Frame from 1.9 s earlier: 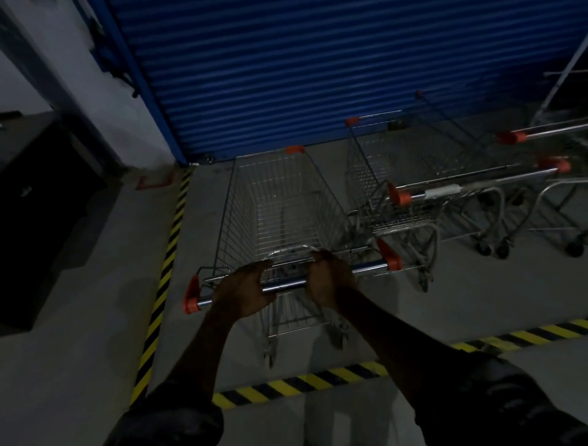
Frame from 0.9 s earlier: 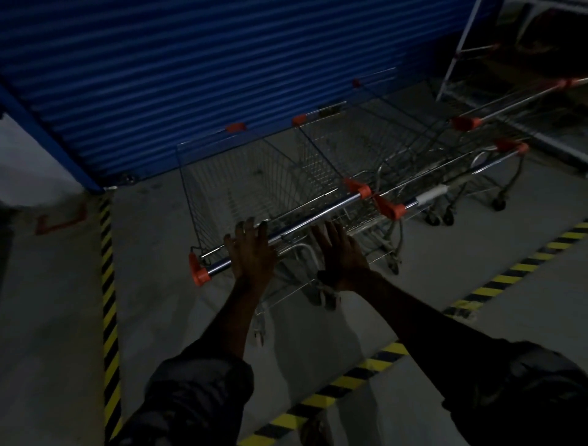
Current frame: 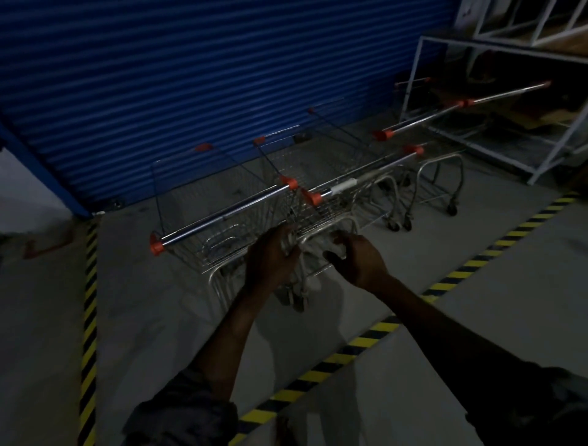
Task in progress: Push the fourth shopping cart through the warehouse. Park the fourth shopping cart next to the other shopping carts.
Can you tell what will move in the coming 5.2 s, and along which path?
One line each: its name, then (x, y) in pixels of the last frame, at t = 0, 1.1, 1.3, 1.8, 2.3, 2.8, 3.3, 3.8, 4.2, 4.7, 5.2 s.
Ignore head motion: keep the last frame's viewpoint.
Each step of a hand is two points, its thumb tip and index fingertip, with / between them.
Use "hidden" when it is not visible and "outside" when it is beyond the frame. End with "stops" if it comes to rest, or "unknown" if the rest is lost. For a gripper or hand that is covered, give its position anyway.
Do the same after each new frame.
left hand: (299, 248)/(292, 229) outside outside unknown
right hand: (325, 253)/(332, 235) outside outside unknown

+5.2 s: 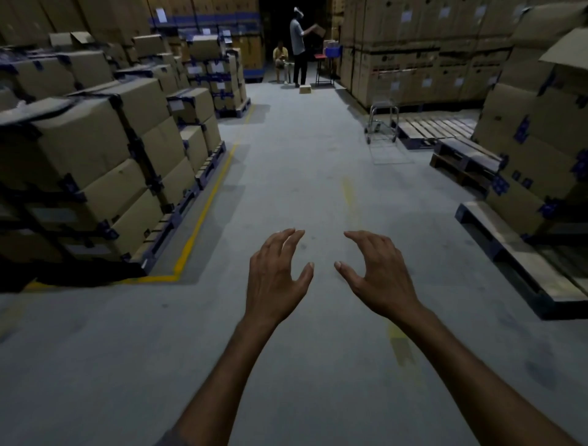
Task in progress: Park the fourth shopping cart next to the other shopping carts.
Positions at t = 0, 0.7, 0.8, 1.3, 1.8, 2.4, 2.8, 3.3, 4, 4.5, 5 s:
left hand: (310, 265)/(299, 231) (315, 164)/(313, 164) (311, 150)/(313, 156) (321, 136)/(320, 131) (327, 97)/(326, 104) (335, 88)/(334, 89) (352, 85)/(351, 84) (360, 78)/(360, 71) (367, 70)/(367, 63) (379, 67)/(379, 58) (385, 64)/(384, 57)
right hand: (339, 262)/(349, 233) (325, 163)/(328, 166) (326, 150)/(325, 158) (333, 136)/(335, 136) (337, 100)/(334, 104) (341, 87)/(343, 87) (358, 85)/(360, 83) (367, 82)/(367, 76) (371, 70)/(376, 62) (383, 67)/(387, 60) (387, 61)/(392, 58)

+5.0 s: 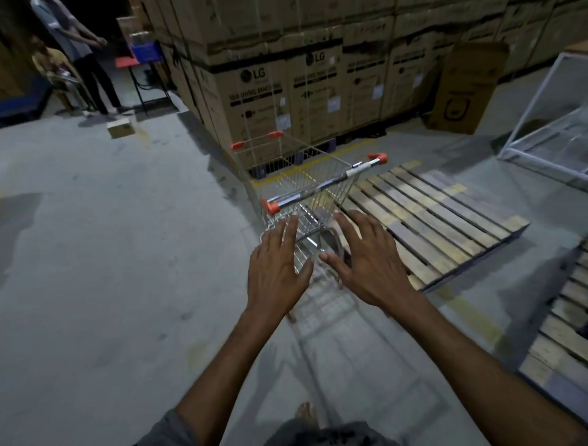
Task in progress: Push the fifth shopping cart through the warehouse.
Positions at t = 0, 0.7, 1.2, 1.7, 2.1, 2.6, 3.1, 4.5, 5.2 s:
wire shopping cart with orange corners and white handle label: (301, 198) (301, 198) (304, 159) (300, 169) (288, 183) (267, 197) (252, 225) outside outside
left hand: (313, 258)/(292, 215) (314, 195)/(303, 163) (309, 201)/(303, 186) (297, 204)/(287, 200) (287, 229)/(276, 209) (272, 253)/(256, 227) (273, 277)/(256, 288) outside outside
right hand: (325, 252)/(339, 213) (321, 201)/(319, 169) (321, 209)/(320, 172) (326, 201)/(323, 188) (314, 221)/(305, 203) (299, 238)/(288, 222) (300, 256)/(301, 251) outside outside

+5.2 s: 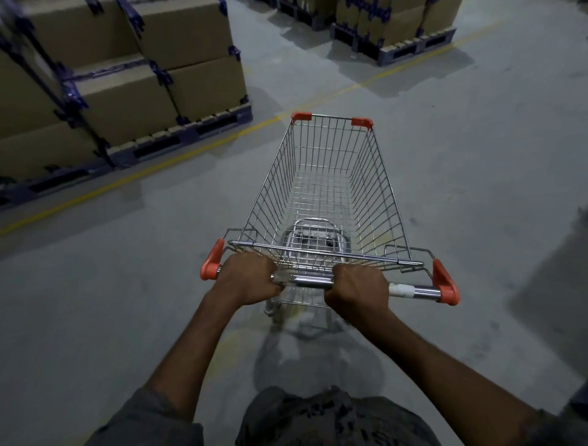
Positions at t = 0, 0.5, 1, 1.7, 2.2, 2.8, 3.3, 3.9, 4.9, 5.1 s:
wire shopping cart with orange corners and white handle label: (322, 207) (266, 229) (190, 263) (124, 298) (70, 332) outside outside outside outside outside
left hand: (282, 278)/(263, 280) (235, 319)/(211, 322) (158, 374)/(135, 375) (109, 428)/outside outside outside outside outside outside outside
right hand: (337, 287)/(342, 286) (292, 318)/(295, 316) (227, 372)/(233, 370) (178, 392)/(184, 385) (144, 420)/(151, 405) (61, 441)/(75, 421) (19, 427)/(24, 414) outside outside outside

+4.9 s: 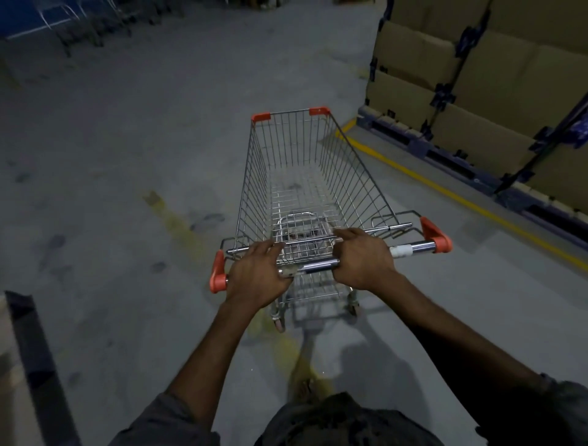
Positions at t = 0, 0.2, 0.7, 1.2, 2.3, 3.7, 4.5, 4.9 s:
wire shopping cart with orange corners and white handle label: (303, 195) (291, 176) (272, 132) (260, 98) (198, 43) (146, 2) outside outside
left hand: (290, 273)/(279, 242) (285, 248)/(273, 220) (266, 200)/(258, 177) (254, 149)/(244, 149) (207, 81)/(196, 75) (152, 29)/(146, 25) (130, 7)/(122, 1) (118, 2)/outside
right hand: (336, 266)/(337, 257) (326, 241)/(328, 234) (305, 183)/(307, 181) (287, 142)/(290, 136) (226, 71)/(231, 73) (169, 24)/(175, 27) (144, 3)/(141, 3) outside

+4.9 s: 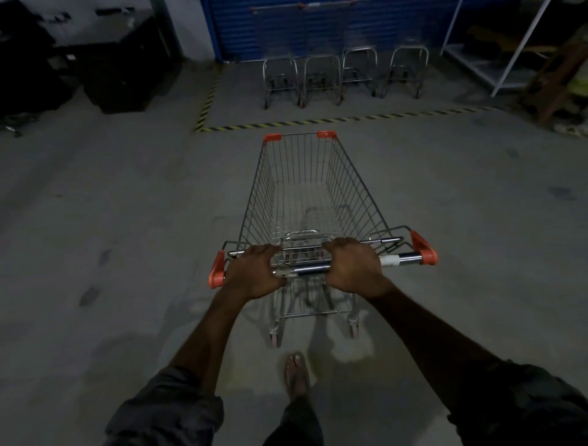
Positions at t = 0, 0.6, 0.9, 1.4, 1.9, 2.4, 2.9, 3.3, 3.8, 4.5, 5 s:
wire shopping cart with orange corners and white handle label: (306, 208) (283, 130) (281, 108) (272, 76) (255, 59) (240, 44) (230, 31) (220, 24) (212, 17) (212, 9) (209, 4)
left hand: (288, 278)/(281, 243) (272, 177)/(267, 167) (266, 147)/(258, 147) (262, 112)/(255, 112) (247, 90)/(242, 89) (236, 71)/(231, 72) (227, 56)/(221, 56) (215, 40)/(212, 46) (208, 37)/(205, 39) (204, 25)/(201, 31) (201, 18)/(198, 22)
right hand: (327, 271)/(325, 249) (310, 172)/(310, 165) (297, 150)/(299, 143) (284, 106)/(288, 107) (269, 84)/(274, 85) (256, 68)/(259, 65) (244, 49)/(247, 51) (231, 43)/(235, 43) (221, 32)/(226, 34) (215, 23)/(218, 23) (210, 17)/(215, 22)

